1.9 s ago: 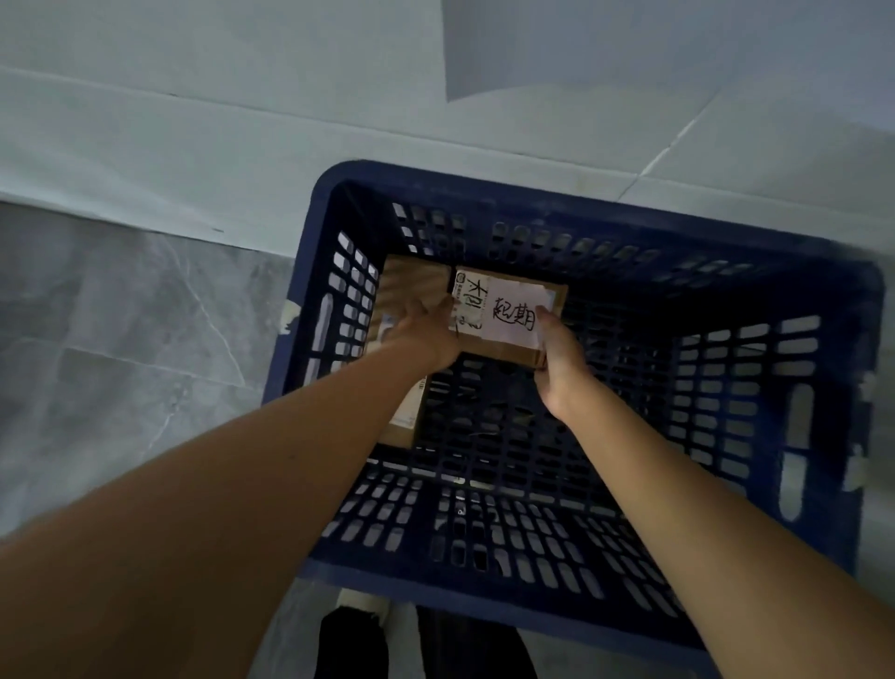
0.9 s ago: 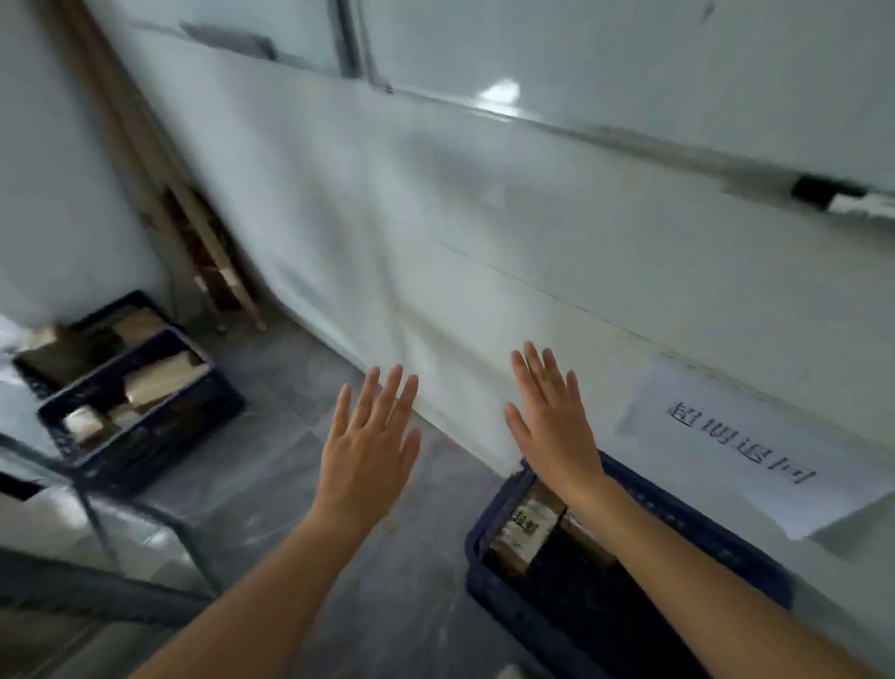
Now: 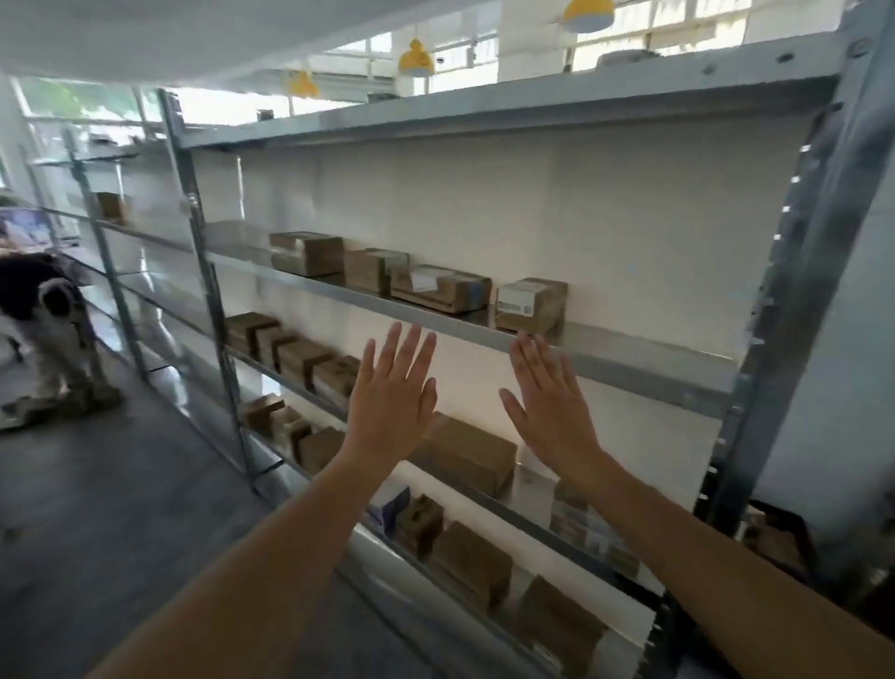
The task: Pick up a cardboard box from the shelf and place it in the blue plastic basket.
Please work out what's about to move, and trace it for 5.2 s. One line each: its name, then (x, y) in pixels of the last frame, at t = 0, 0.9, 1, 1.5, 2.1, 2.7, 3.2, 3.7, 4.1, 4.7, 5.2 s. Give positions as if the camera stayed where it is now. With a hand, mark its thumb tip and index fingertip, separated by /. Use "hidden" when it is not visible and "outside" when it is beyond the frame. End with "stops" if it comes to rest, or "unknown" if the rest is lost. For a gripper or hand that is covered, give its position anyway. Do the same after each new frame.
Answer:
larger cardboard box with shipping label and white note: (249, 330) (249, 330) (249, 330) (249, 330) (249, 330) (249, 330) (249, 330) (249, 328) (238, 298) (230, 305) (228, 301)
left hand: (433, 379)/(427, 338) (241, 320)/(236, 295) (242, 313)/(237, 289) (230, 291)/(223, 274) (208, 284)/(209, 275) (222, 299)/(222, 285) (241, 310)/(243, 303) (241, 318)/(238, 316) (218, 285)/(228, 290) (216, 289)/(228, 300) (212, 293)/(221, 294)
right hand: (501, 390)/(517, 340) (293, 329)/(302, 300) (294, 328)/(301, 301) (274, 332)/(278, 311) (241, 315)/(248, 300) (241, 306)/(256, 298) (249, 322)/(268, 319) (249, 322)/(268, 325) (251, 285)/(254, 291) (239, 292)/(242, 298) (242, 286)/(248, 285)

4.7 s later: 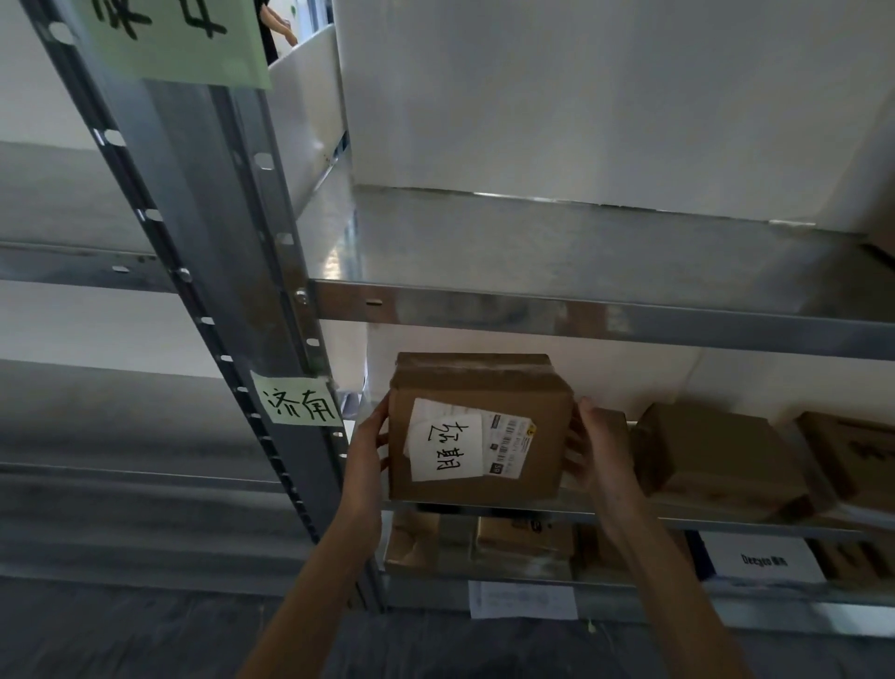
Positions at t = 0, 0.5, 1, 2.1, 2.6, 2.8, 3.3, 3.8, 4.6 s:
larger cardboard box with shipping label and white note: (478, 431) (486, 426) (514, 431) (778, 511) outside outside outside outside outside
left hand: (384, 402)/(403, 405) (421, 433)/(403, 406) (431, 453)/(426, 441) (705, 477)/(684, 446) outside outside outside outside outside
right hand: (573, 398)/(548, 402) (561, 368)/(572, 358) (540, 417)/(573, 395) (819, 542)/(868, 517) outside outside outside outside outside

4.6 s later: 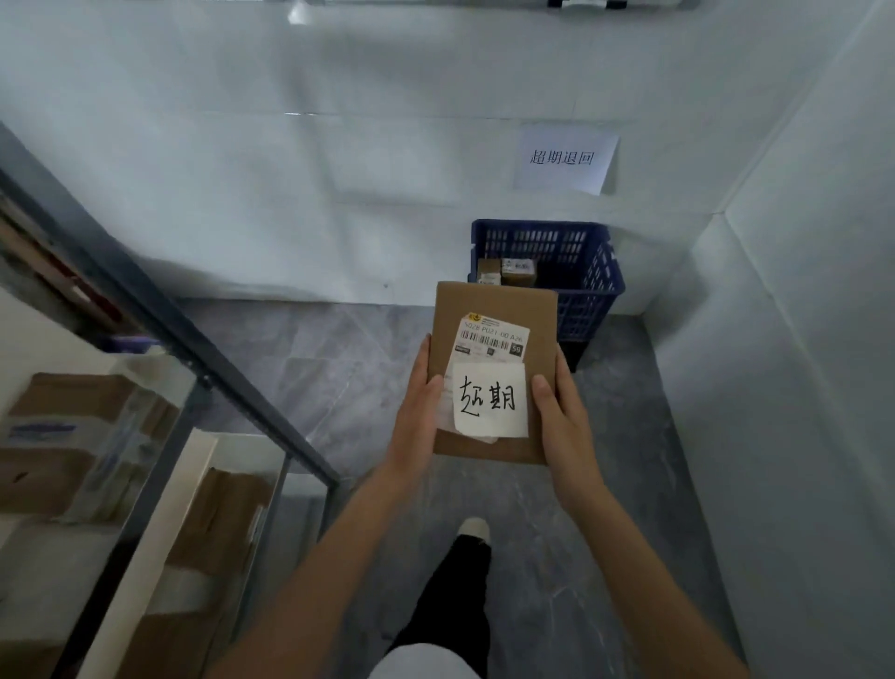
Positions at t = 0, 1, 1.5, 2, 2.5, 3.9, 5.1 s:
larger cardboard box with shipping label and white note: (492, 372) (610, 223) (571, 217) (534, 265) (525, 286) (550, 187) hidden
left hand: (440, 374)/(428, 336) (582, 224)/(570, 220) (551, 223)/(538, 221) (517, 264)/(510, 261) (509, 282)/(501, 279) (481, 142)/(466, 121) unknown
right hand: (536, 374)/(557, 343) (627, 233)/(631, 232) (587, 222)/(592, 222) (546, 264)/(550, 266) (536, 286)/(543, 288) (491, 129)/(482, 112) unknown

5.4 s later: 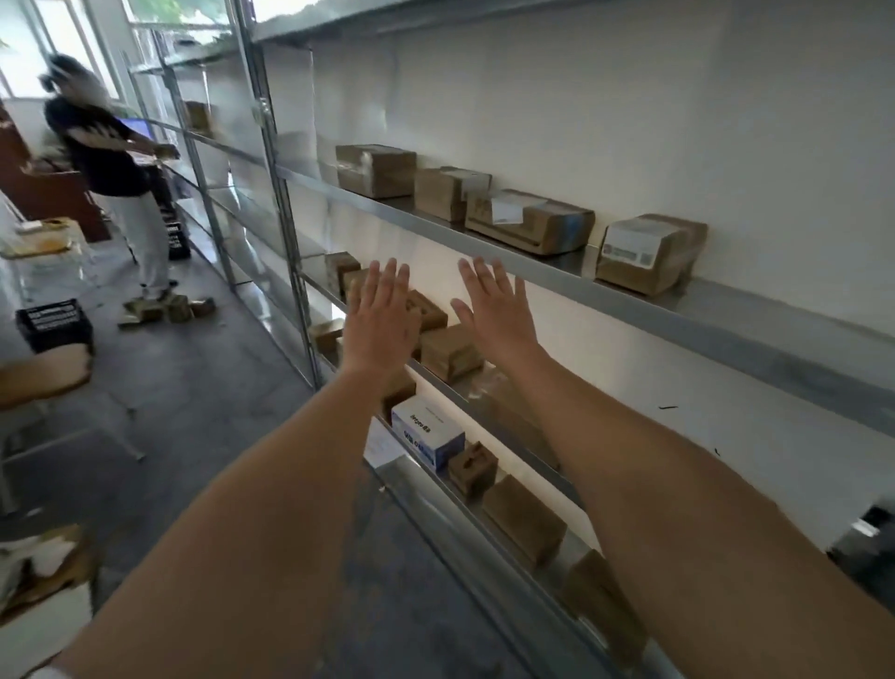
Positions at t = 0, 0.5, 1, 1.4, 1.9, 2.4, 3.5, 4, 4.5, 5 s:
small cardboard box with bold handwritten note and barcode: (341, 270) (341, 270) (341, 270) (341, 270) (341, 270) (341, 270) (330, 248) (328, 246) (334, 241) (346, 241)
left hand: (415, 309)/(401, 265) (350, 269)/(337, 236) (322, 253)/(313, 229) (312, 243)/(307, 224) (302, 231)/(304, 217) (327, 233)/(326, 226) (330, 227)/(330, 247) (328, 233)/(330, 246) (332, 227)/(334, 238) (349, 230)/(348, 240)
right hand: (456, 299)/(465, 260) (375, 267)/(382, 241) (343, 252)/(353, 235) (332, 246)/(340, 232) (332, 231)/(348, 230) (353, 244)/(368, 250) (339, 236)/(343, 257) (336, 236)/(332, 253) (341, 238)/(340, 249) (353, 237)/(351, 248)

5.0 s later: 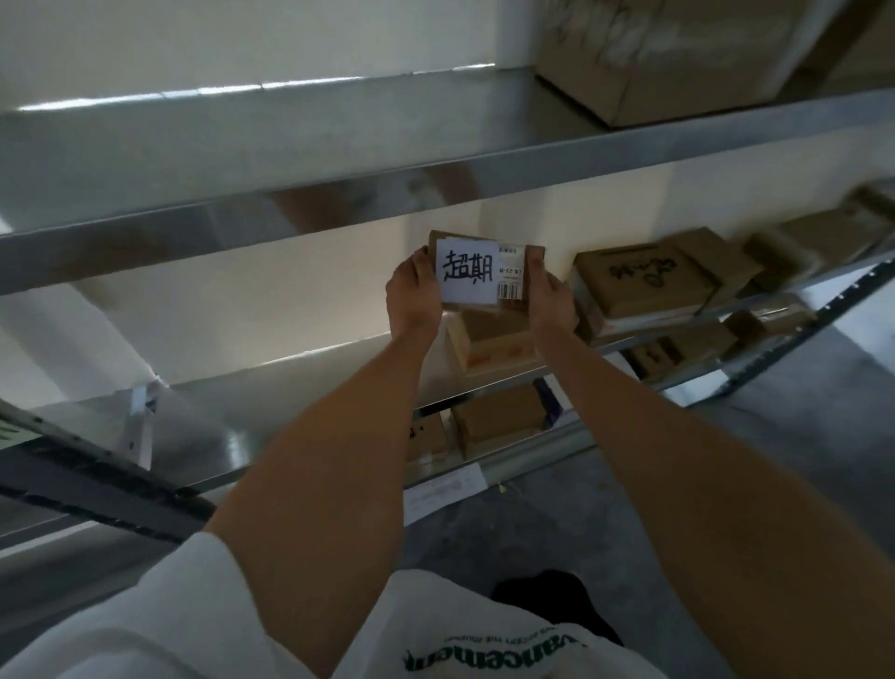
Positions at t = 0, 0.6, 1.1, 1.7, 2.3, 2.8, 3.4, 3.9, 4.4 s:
small cardboard box with bold handwritten note and barcode: (484, 274) (695, 248) (876, 282) outside outside outside outside outside outside
left hand: (417, 256)/(440, 275) (629, 226)/(634, 250) (810, 247)/(816, 276) outside outside outside outside outside outside
right hand: (536, 248)/(514, 277) (742, 238)/(712, 255) outside/(880, 294) outside outside outside outside outside outside

